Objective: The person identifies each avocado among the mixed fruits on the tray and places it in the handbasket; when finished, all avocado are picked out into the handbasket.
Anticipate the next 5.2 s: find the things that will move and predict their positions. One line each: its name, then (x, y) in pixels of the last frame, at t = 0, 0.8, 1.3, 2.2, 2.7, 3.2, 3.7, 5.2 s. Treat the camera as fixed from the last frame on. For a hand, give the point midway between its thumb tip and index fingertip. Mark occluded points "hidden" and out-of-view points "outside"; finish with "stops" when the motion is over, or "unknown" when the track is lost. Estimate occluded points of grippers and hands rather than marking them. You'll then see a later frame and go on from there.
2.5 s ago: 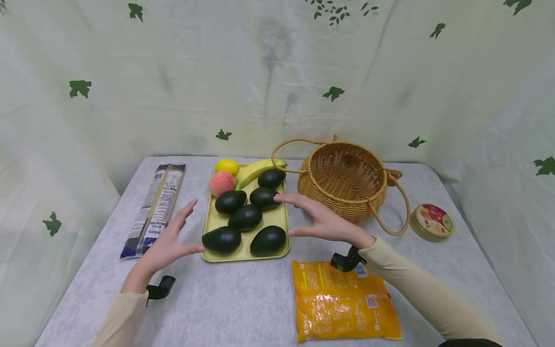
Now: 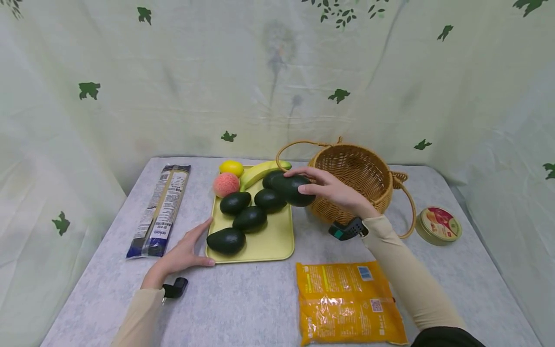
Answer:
dark green avocado: (294, 190) (349, 155) (355, 159) (339, 174) (327, 185) stops
right hand: (284, 182) (339, 146) (344, 153) (335, 167) (329, 161) (277, 192) (237, 218) (219, 241)

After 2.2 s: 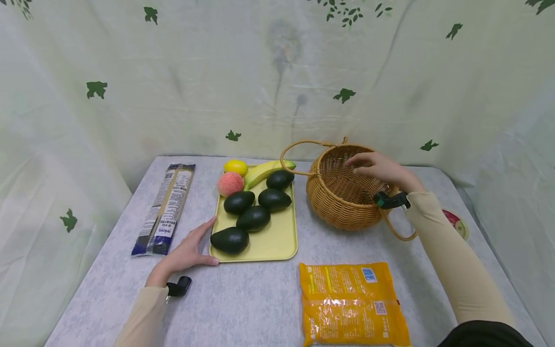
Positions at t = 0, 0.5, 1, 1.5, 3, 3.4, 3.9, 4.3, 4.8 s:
dark green avocado: (344, 174) (331, 186) stops
dark green avocado: (230, 240) (230, 240) (230, 240) (230, 240) (232, 238) (254, 222) (292, 202) (335, 181) (371, 172)
right hand: (340, 168) (333, 161) (281, 192) (241, 217) (223, 240) (246, 221) (286, 199) (332, 176) (367, 166)

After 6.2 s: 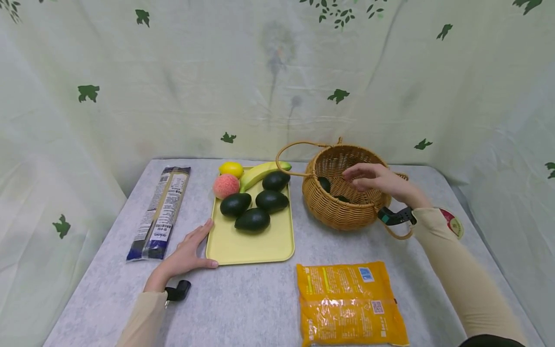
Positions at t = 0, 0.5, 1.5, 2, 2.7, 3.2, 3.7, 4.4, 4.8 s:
dark green avocado: (252, 221) (252, 221) (252, 221) (252, 221) (252, 226) (278, 184) (338, 165) (366, 170) (362, 177)
right hand: (339, 179) (319, 172) (249, 210) (243, 223) (240, 230) (270, 179) (331, 158) (356, 165) (348, 176)

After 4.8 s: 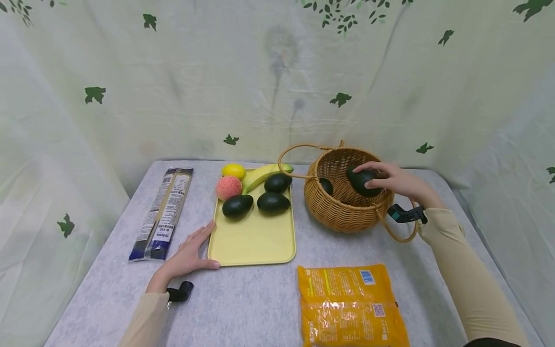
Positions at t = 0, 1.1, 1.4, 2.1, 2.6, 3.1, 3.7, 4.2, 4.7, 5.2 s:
dark green avocado: (273, 202) (273, 202) (273, 202) (273, 202) (273, 202) (271, 204) (272, 204) (290, 181) (356, 169) (377, 170)
right hand: (350, 179) (333, 169) (312, 170) (263, 188) (258, 197) (256, 211) (255, 203) (278, 174) (349, 161) (369, 159)

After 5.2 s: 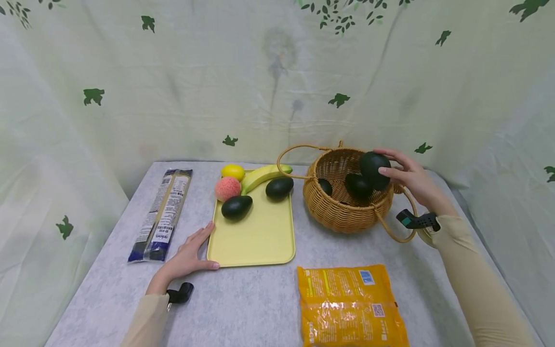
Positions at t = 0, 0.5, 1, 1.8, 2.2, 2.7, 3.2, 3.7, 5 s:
dark green avocado: (376, 171) (360, 181) (362, 191) (357, 199) stops
dark green avocado: (237, 207) (237, 207) (237, 207) (237, 207) (237, 207) (237, 207) (236, 206) (235, 210) (293, 178)
right hand: (368, 159) (349, 173) (346, 186) (317, 170) (269, 184) (242, 198) (229, 206) (226, 212) (284, 170)

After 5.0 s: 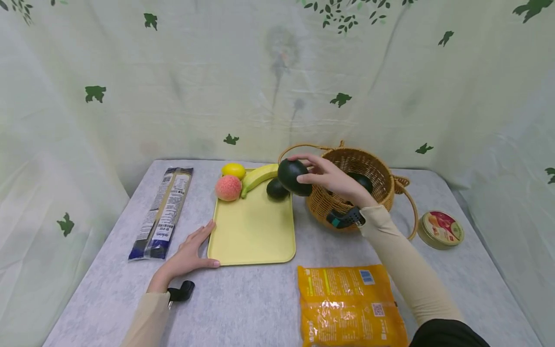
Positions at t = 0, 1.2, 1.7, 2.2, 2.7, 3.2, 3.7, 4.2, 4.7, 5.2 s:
dark green avocado: (295, 177) (360, 170) (337, 176) stops
right hand: (285, 169) (354, 160) (343, 162) (337, 163) (311, 162) (266, 186) (265, 187) (264, 183) (257, 191) (268, 180)

